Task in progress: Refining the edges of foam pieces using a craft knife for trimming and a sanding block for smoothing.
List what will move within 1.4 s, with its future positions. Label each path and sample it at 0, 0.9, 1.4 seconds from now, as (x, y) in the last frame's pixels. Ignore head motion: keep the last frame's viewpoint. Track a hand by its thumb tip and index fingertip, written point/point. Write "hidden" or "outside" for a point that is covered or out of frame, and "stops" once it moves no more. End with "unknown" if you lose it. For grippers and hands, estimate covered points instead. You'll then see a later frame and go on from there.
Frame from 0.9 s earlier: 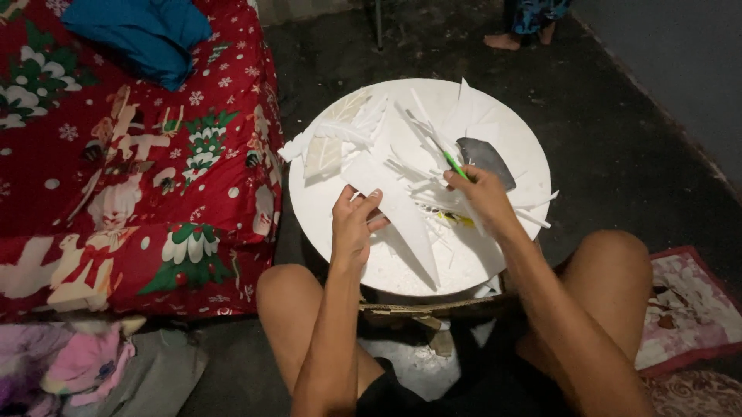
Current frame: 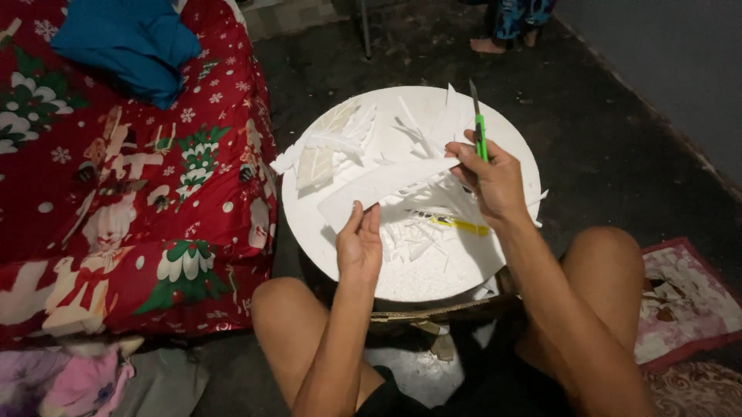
tapered white foam piece: (380, 185) (382, 225) (365, 196)
green craft knife: (480, 133) (446, 142) (400, 176)
left hand: (356, 204)/(358, 201) (385, 203)/(383, 184) (369, 196)/(362, 176)
right hand: (464, 150)/(471, 134) (443, 154)/(436, 169) (409, 191)/(404, 185)

